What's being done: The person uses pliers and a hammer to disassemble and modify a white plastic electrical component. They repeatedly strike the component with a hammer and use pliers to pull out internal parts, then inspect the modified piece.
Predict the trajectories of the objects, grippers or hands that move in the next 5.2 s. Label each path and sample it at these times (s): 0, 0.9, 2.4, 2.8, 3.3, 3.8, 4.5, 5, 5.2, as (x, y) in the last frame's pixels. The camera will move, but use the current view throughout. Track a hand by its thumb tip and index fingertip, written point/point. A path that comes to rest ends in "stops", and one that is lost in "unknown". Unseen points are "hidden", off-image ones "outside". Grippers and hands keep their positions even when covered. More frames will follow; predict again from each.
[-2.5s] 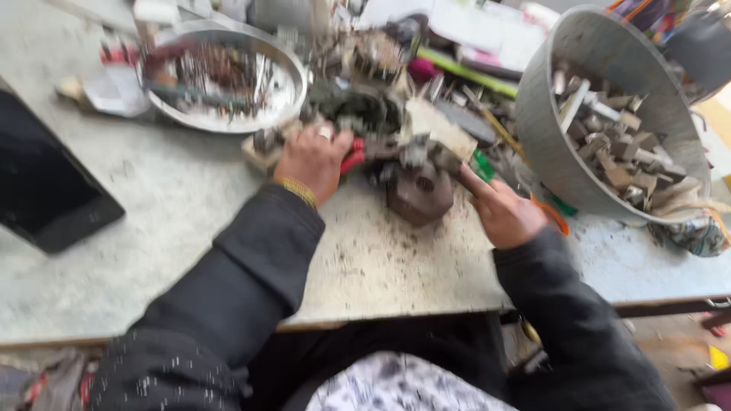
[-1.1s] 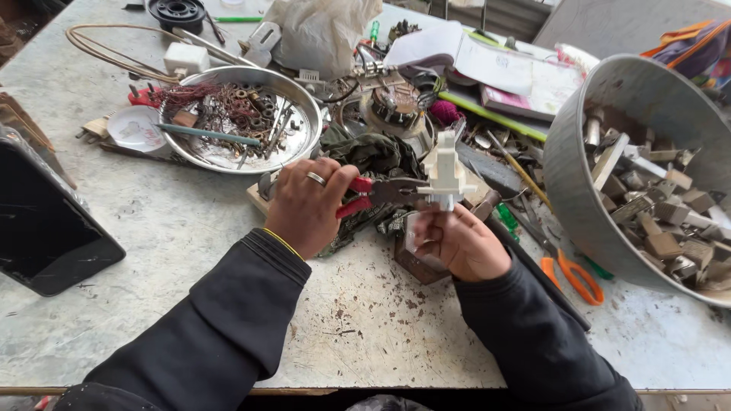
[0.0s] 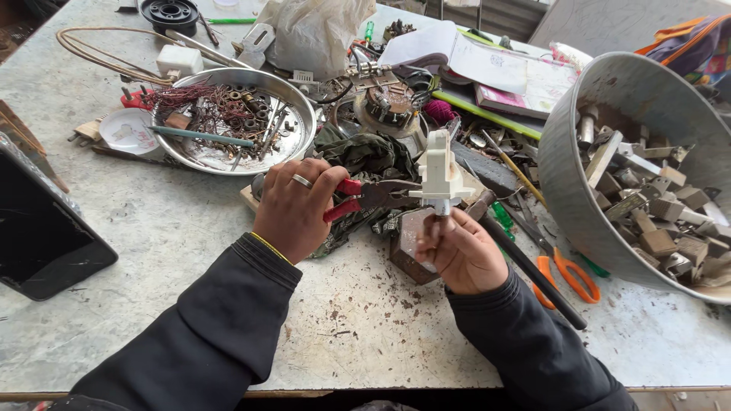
red-handled pliers: (353, 195) (353, 194) (375, 258) (391, 268) (381, 265) stops
white plastic component: (440, 174) (438, 172) (426, 189) (411, 188) (400, 191) (398, 191) (404, 192) (407, 194) (411, 194)
left hand: (325, 194)/(341, 172) (329, 190)/(340, 173) (388, 285)/(384, 271) (405, 288)/(412, 276) (403, 261)/(394, 274) (402, 263)/(393, 272) (402, 268)/(396, 278) stops
right hand: (454, 222)/(434, 216) (460, 210)/(411, 225) (451, 218)/(455, 198) (462, 209)/(447, 196) (432, 220)/(446, 198) (438, 215)/(444, 199) (432, 226)/(448, 206) (444, 217)/(442, 194) (446, 215)/(445, 175)

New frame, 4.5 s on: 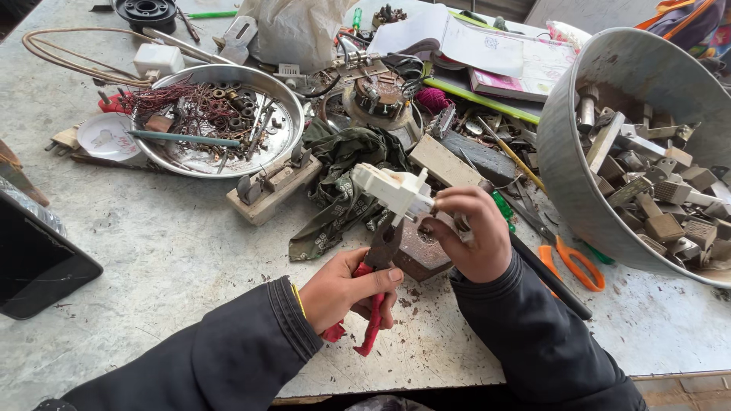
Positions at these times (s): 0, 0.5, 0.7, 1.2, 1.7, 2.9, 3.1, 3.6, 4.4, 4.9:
red-handled pliers: (373, 274) (374, 272) (373, 273) (359, 258) (353, 250) stops
white plastic component: (394, 191) (398, 192) (401, 192) (397, 180) (404, 187) (396, 187) (398, 185) (402, 188) (400, 187) (409, 188)
black-handled hammer: (530, 258) (530, 258) (530, 258) (521, 250) (514, 243) (501, 252) (677, 236) (508, 247) (539, 267) (539, 267)
left hand: (395, 272)/(389, 281) (396, 274)/(390, 283) (396, 276)/(389, 286) (383, 258)/(379, 267) (383, 244)/(365, 254) (382, 234)/(360, 269) (381, 232)/(359, 265) (383, 237)/(358, 267) (375, 240)/(377, 233) (366, 241)/(370, 242)
right hand: (425, 225)/(441, 203) (438, 215)/(435, 190) (439, 213)/(437, 170) (447, 210)/(451, 161) (501, 247)/(506, 224) (500, 267)/(500, 230) (536, 269)/(547, 228) (506, 262)/(505, 225) (420, 207)/(413, 174) (434, 199)/(424, 181)

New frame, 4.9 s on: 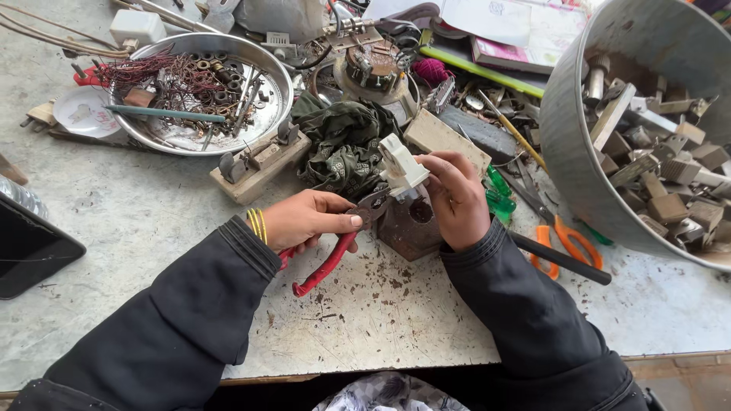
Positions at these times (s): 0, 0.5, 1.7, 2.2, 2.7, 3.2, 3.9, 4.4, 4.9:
red-handled pliers: (342, 232) (347, 238) (352, 237) (350, 240) (355, 242) (350, 252) (347, 252) (389, 235) (382, 248)
white plastic component: (402, 167) (393, 178) (404, 171) (412, 167) (403, 176) (394, 184) (390, 166) (441, 156) (422, 160)
left hand: (356, 222)/(362, 222) (368, 226)/(367, 238) (368, 223)/(377, 222) (367, 223)/(375, 224) (373, 230)/(378, 230) (379, 235)/(379, 253) (388, 250)/(383, 242) (384, 261)/(402, 250) (395, 275)/(401, 265)
right hand: (428, 178)/(418, 159) (427, 195)/(405, 169) (432, 185)/(419, 160) (435, 181)/(426, 158) (429, 189)/(415, 165) (424, 197)/(404, 177) (411, 219)/(411, 157) (432, 204)/(417, 175) (428, 206)/(417, 164)

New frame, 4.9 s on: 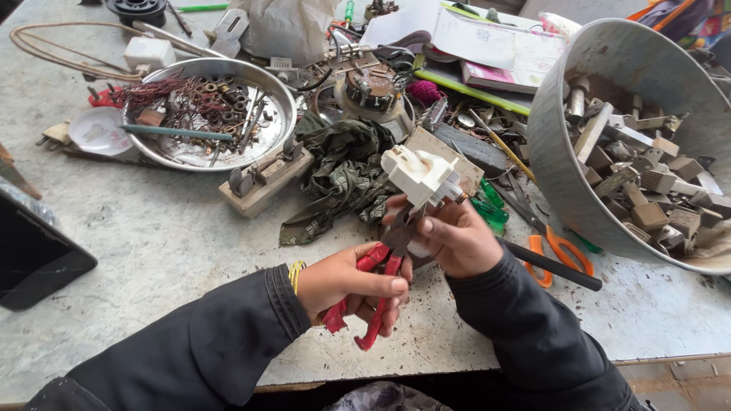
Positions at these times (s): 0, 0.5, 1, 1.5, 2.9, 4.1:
red-handled pliers: (385, 260) (374, 257) (375, 253) (370, 248) (374, 256) (376, 263)
white plastic component: (420, 177) (415, 184) (410, 180) (400, 166) (405, 177) (405, 183)
left hand: (399, 284)/(404, 276) (397, 278)/(388, 274) (397, 273)/(388, 275) (394, 265)/(386, 266) (393, 294)/(388, 284) (394, 299)/(391, 285)
right hand: (427, 219)/(416, 181) (407, 221)/(426, 168) (438, 192)/(428, 160) (428, 197)/(417, 194) (442, 209)/(462, 188) (450, 215)/(468, 193)

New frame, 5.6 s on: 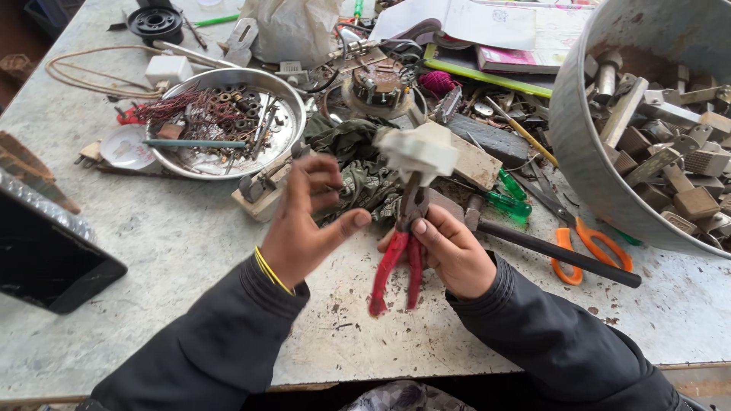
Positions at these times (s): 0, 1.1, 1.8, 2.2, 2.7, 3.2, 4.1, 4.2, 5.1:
red-handled pliers: (404, 240) (397, 237) (389, 233) (391, 237) (418, 237) (411, 248) (400, 252) (399, 253) (407, 267)
white plastic component: (418, 152) (295, 181) (302, 191) (301, 192) (298, 218) (308, 229) (317, 226) (314, 225) (321, 252)
left hand: (368, 220)/(334, 165) (268, 182)/(265, 156) (296, 187)/(293, 156) (296, 186)/(296, 156) (296, 219)/(289, 181) (316, 233)/(303, 187) (318, 226)/(308, 185) (311, 227)/(302, 185) (342, 272)/(325, 226)
right hand: (423, 222)/(400, 220) (408, 262)/(399, 210) (395, 262)/(395, 211) (397, 259)/(385, 241) (420, 253)/(397, 233) (407, 262)/(404, 272) (387, 270)/(382, 248) (389, 270)/(376, 247) (407, 279)/(397, 283)

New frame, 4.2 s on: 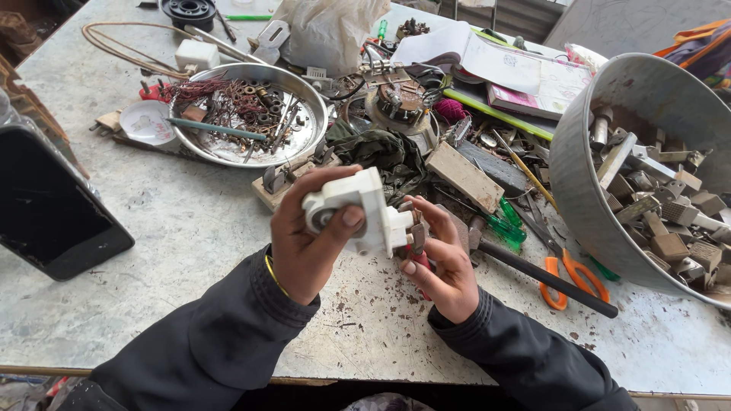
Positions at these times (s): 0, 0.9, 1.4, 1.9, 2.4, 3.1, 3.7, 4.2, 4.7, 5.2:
red-handled pliers: (417, 253) (422, 267) (422, 265) (429, 274) (440, 279) (442, 266) (453, 253) (448, 266) (460, 251) (447, 276)
white plastic component: (358, 212) (372, 235) (384, 232) (369, 225) (364, 223) (382, 222) (391, 236) (375, 210) (407, 215) (384, 257)
left hand: (356, 213)/(349, 175) (385, 257)/(382, 210) (394, 256)/(394, 214) (376, 235)/(363, 193) (358, 188)/(375, 185) (399, 254)/(386, 201) (333, 190)/(390, 192) (349, 193)/(368, 194) (403, 286)/(373, 193) (371, 195)/(388, 210)
right hand: (406, 267)/(395, 246) (422, 278)/(409, 282) (419, 274)/(398, 261) (415, 283)/(413, 231) (428, 281)/(424, 236) (424, 273)/(420, 237) (438, 255)/(442, 215) (432, 271)/(428, 229) (450, 258)/(441, 230) (432, 281)/(424, 242)

